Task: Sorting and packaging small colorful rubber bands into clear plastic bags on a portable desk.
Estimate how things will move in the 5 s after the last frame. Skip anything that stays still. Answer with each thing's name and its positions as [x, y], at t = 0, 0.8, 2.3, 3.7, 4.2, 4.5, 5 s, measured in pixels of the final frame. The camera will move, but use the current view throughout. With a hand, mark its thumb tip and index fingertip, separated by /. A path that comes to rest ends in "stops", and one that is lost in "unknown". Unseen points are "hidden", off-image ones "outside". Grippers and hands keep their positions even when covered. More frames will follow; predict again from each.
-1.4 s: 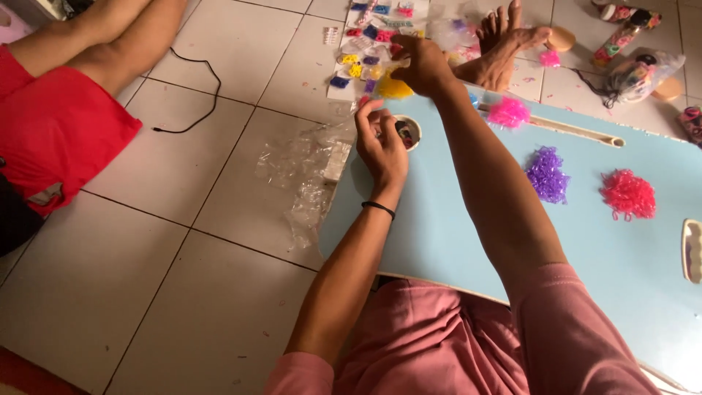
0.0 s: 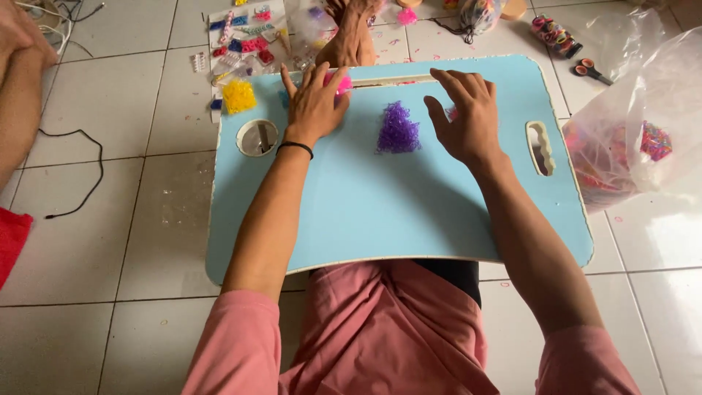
bag of yellow rubber bands: [238, 95] [241, 80] [233, 92] stops
bag of pink rubber bands: [340, 83] [322, 77] stops
small empty clear plastic bag: hidden hidden hidden [360, 144] [372, 146] [371, 147] [370, 153]
left hand: [347, 93]/[343, 70] [282, 86]/[251, 63] [201, 252]/[190, 239] [339, 111]/[374, 99] [385, 155]/[384, 124] [381, 158]/[383, 123] [381, 158]/[380, 128]
right hand: [428, 101]/[433, 71] [441, 99]/[443, 69] [446, 97]/[446, 75] [381, 156]/[382, 159] [375, 150]/[369, 146] [374, 153]/[372, 151] [368, 161]/[363, 150]

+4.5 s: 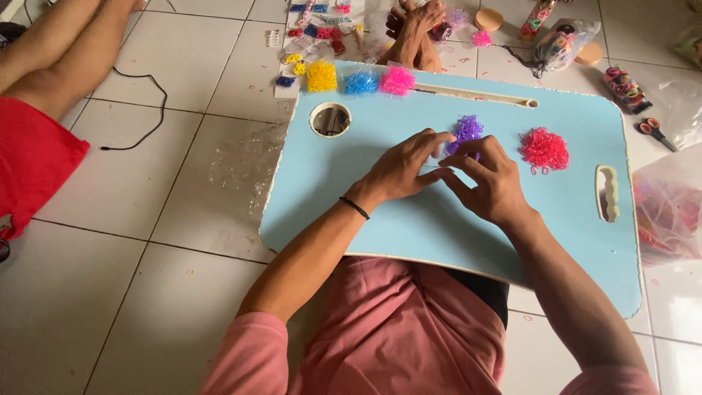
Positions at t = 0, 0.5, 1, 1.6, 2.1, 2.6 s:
small empty clear plastic bag: [439, 157] [437, 163] [439, 170] [408, 164] [407, 155] [407, 147]
left hand: [441, 170]/[456, 137] [441, 170]/[451, 142] [433, 176]/[452, 153] [427, 167]/[419, 149] [412, 162]/[413, 145] [424, 153]/[406, 135]
right hand: [443, 163]/[443, 160] [436, 170]/[436, 158] [418, 181]/[429, 168] [390, 174]/[406, 158] [395, 168]/[403, 161] [461, 129]/[464, 114]

